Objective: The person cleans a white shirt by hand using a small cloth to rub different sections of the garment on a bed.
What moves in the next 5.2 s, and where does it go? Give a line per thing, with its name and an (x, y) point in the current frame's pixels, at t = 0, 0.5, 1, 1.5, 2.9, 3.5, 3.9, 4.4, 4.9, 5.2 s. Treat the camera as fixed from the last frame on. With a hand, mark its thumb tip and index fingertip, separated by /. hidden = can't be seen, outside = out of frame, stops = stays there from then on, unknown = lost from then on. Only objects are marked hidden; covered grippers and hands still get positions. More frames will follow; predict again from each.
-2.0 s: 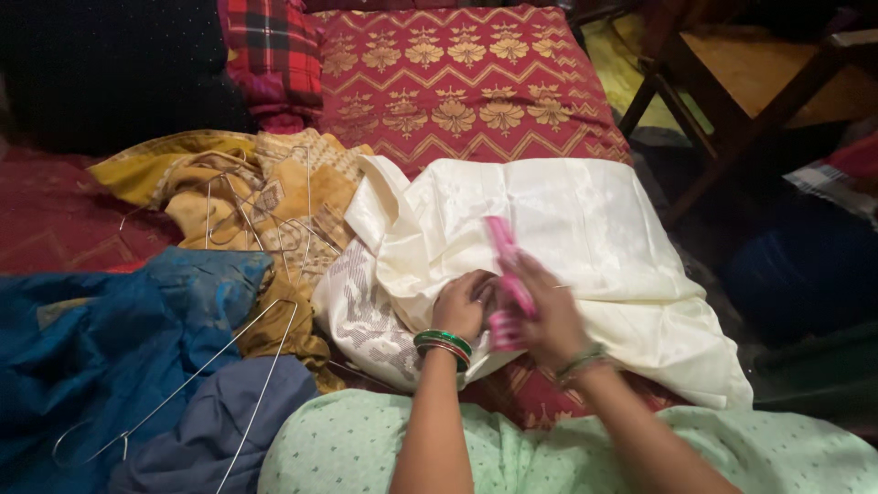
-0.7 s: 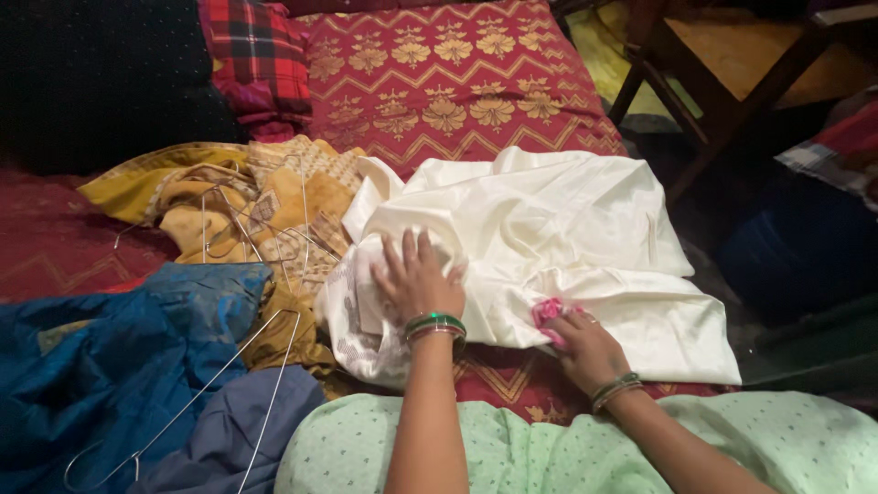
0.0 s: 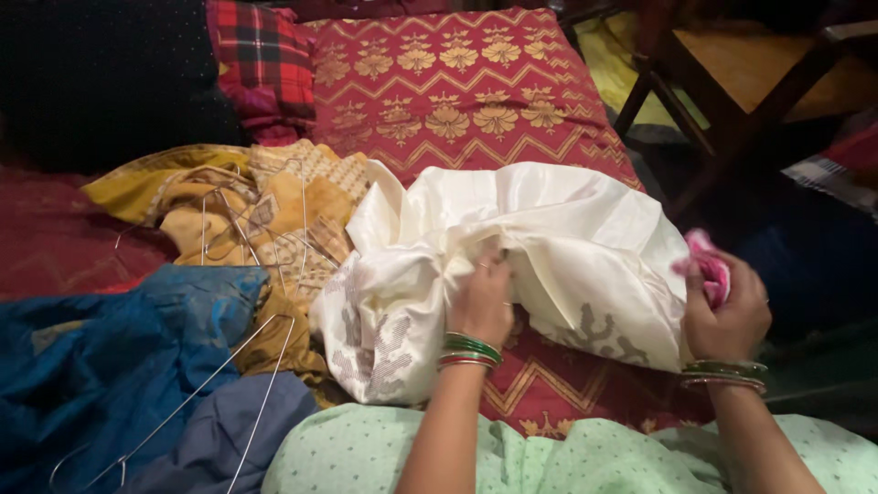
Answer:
white satin shirt: (508, 261) (521, 257) (585, 279) (587, 363) (532, 360) (540, 385) (538, 364) (545, 379) (532, 293) hidden
small pink striped cloth: (707, 270) (568, 327) (600, 357) (810, 421) outside (600, 478) (726, 388) (673, 399) outside outside
left hand: (499, 294)/(506, 272) (542, 285)/(530, 279) (586, 340)/(596, 314) (552, 326)/(574, 310) (578, 378)/(627, 372) (536, 408)/(625, 390) (541, 375)/(618, 353) outside/(682, 434) (555, 336)/(535, 304) unknown
right hand: (686, 266)/(704, 260) (580, 364)/(565, 327) (633, 406)/(629, 353) (855, 467)/(799, 404) outside/(655, 486) outside/(625, 468) (769, 438)/(757, 390) (670, 457)/(680, 403) outside outside

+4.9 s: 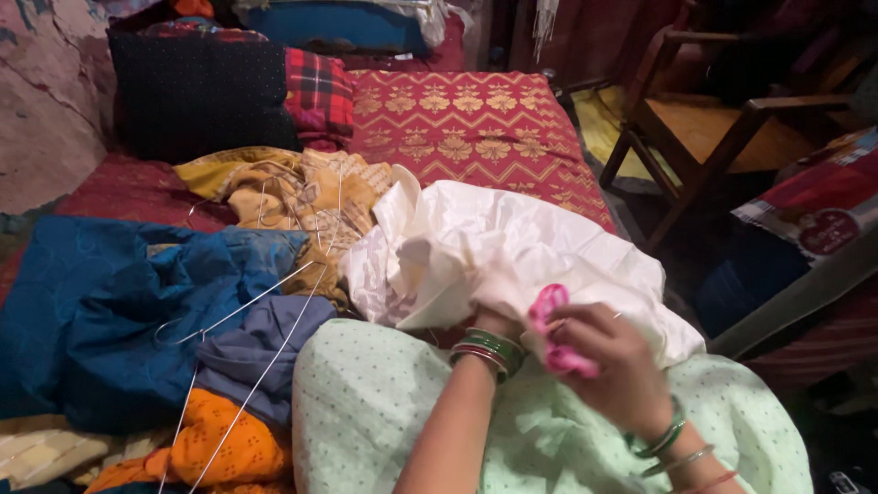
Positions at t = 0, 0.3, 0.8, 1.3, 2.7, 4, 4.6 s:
small pink striped cloth: (556, 331) (534, 324) (479, 298) (500, 299) (571, 269) (523, 322) (475, 408)
right hand: (552, 363)/(552, 333) (554, 360)/(533, 323) (507, 322)/(496, 290) (539, 343)/(525, 301) (571, 308)/(562, 292) (512, 355)/(514, 326) (498, 421)/(487, 383)

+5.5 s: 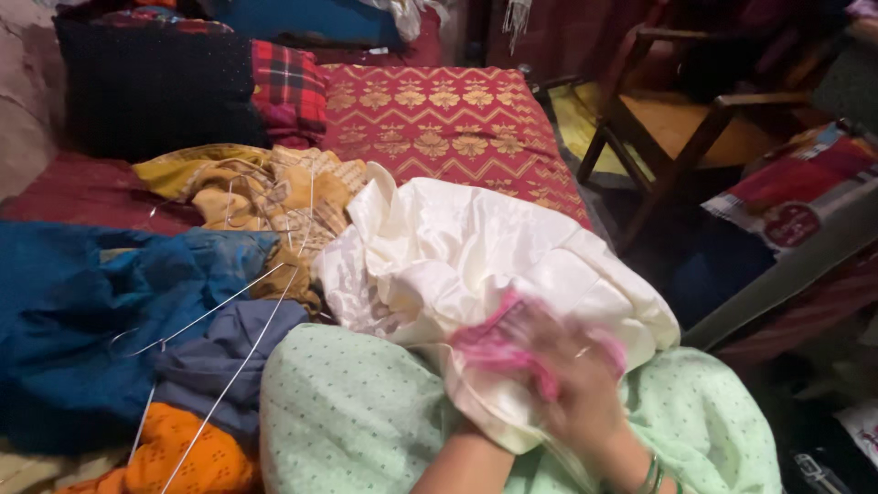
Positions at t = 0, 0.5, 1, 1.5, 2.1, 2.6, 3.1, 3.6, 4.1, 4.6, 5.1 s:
white satin shirt: hidden (491, 282) (476, 288) (470, 296) (458, 299) (461, 288) (460, 298) (465, 292) (487, 269) (488, 255) (480, 262)
small pink striped cloth: (510, 346) (521, 336) (540, 288) (524, 289) (544, 279) (545, 269) (541, 276) (569, 303) (629, 278) (558, 325) (525, 284)
right hand: (536, 356)/(526, 328) (537, 362)/(526, 326) (544, 325)/(533, 290) (533, 324)/(520, 295) (546, 301)/(539, 271) (540, 296)/(550, 266) (538, 305)/(541, 277) (557, 293)/(557, 280) (634, 273)/(633, 270) (544, 358)/(535, 322) (492, 263)/(483, 226)

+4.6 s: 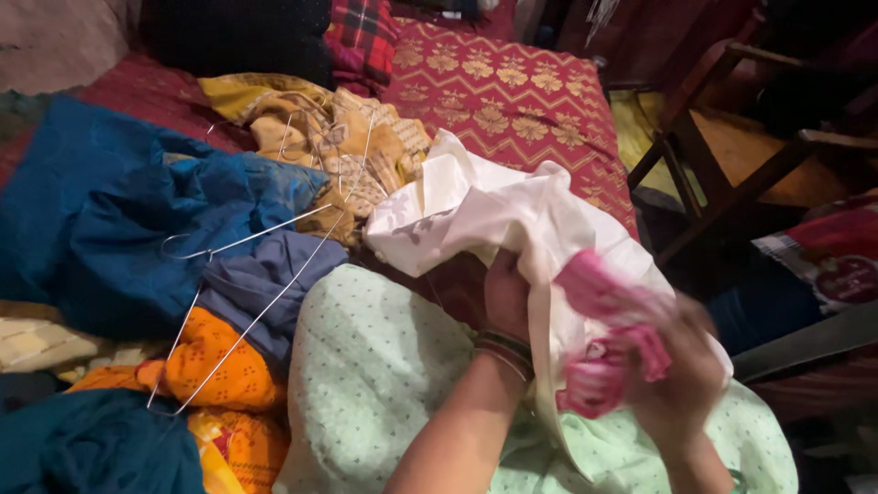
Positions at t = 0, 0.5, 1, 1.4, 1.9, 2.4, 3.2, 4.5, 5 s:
white satin shirt: (542, 240) (533, 245) (536, 253) (540, 281) (546, 283) (541, 273) (548, 269) (540, 285) (550, 295)
small pink striped cloth: (610, 329) (584, 278) (614, 317) (566, 334) (595, 329) (619, 310) (577, 308) (669, 395) (621, 318)
left hand: (513, 235)/(544, 228) (520, 243)/(568, 231) (552, 265)/(583, 254) (522, 264)/(562, 263) (549, 256)/(588, 263) (582, 274)/(625, 275) (541, 267)/(573, 265) (554, 262)/(574, 258) (602, 301)/(632, 258)
right hand: (585, 360)/(587, 320) (554, 247)/(553, 206) (591, 258)/(593, 225) (569, 370)/(569, 313) (602, 361)/(598, 301) (638, 290)/(620, 262) (580, 318)/(581, 284) (693, 373)/(651, 360) (609, 259)/(600, 217)

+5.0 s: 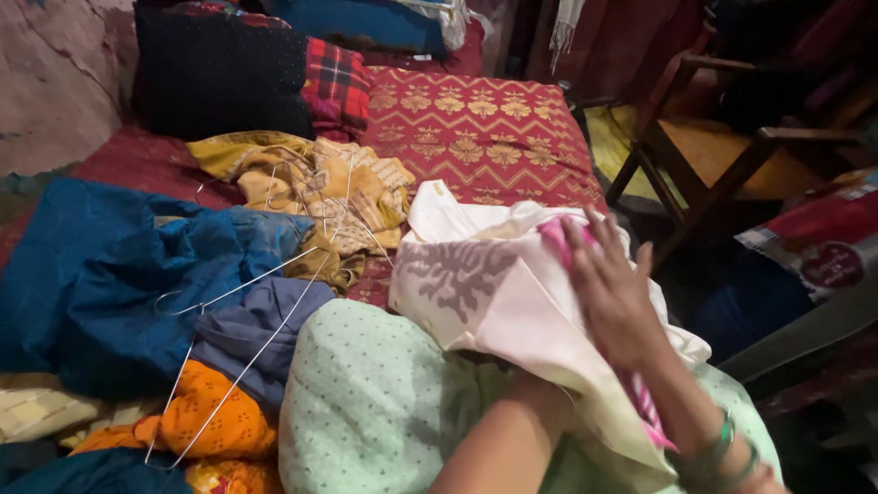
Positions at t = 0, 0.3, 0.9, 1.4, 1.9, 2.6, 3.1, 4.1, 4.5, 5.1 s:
white satin shirt: (535, 302) (541, 306) (538, 313) (535, 316) (529, 314) (537, 324) (548, 312) (542, 310) (549, 298) (547, 305)
small pink striped cloth: (604, 316) (596, 306) (582, 337) (606, 359) (600, 358) (603, 369) (588, 361) (585, 323) (587, 355) (589, 385)
left hand: (587, 301)/(608, 256) (588, 315)/(600, 273) (591, 323)/(596, 281) (591, 328)/(596, 288) (585, 324)/(584, 279) (584, 341)/(586, 293) (548, 304)/(559, 273) (517, 280)/(540, 264) (517, 281)/(540, 266) (527, 283)/(547, 271)
right hand: (582, 259)/(571, 220) (592, 268)/(575, 232) (573, 293)/(569, 252) (596, 261)/(590, 245) (580, 263)/(574, 244) (582, 266)/(572, 261) (615, 321)/(594, 291) (580, 227)/(568, 223) (502, 322)/(522, 295) (542, 375)/(532, 342)

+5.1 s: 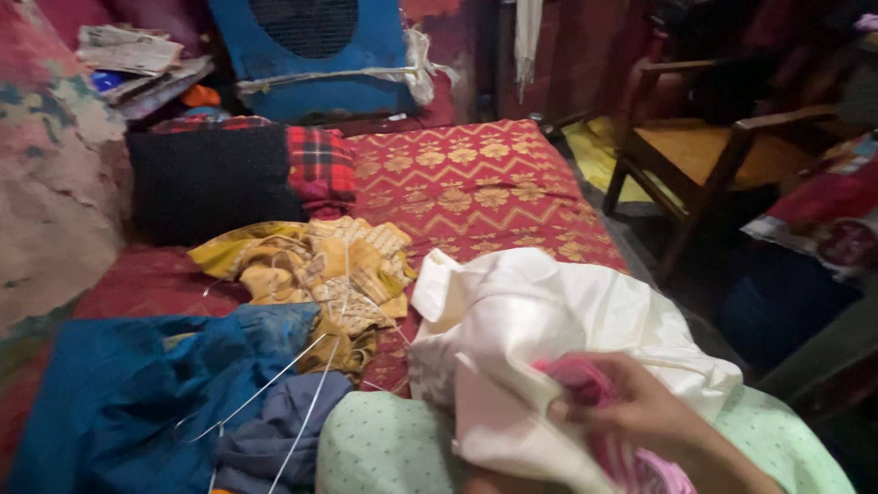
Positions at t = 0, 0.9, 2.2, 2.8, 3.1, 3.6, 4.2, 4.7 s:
white satin shirt: (556, 343) (573, 351) (609, 359) (601, 373) (596, 361) (605, 382) (606, 388) (605, 354)
small pink striped cloth: (610, 419) (627, 461) (626, 374) (626, 396) (652, 441) (622, 363) (744, 424) (710, 432)
left hand: (532, 326)/(549, 310) (561, 310)/(535, 307) (554, 304)/(590, 296) (510, 298)/(552, 293) (518, 303)/(558, 301) (569, 326)/(610, 321) (523, 345)/(491, 311) (596, 349)/(607, 325)
right hand: (563, 417)/(547, 385) (584, 470)/(566, 445) (567, 343)/(559, 296) (598, 368)/(582, 336) (638, 444)/(583, 413) (600, 282)/(580, 282) (718, 363)/(702, 329) (659, 393)/(641, 358)

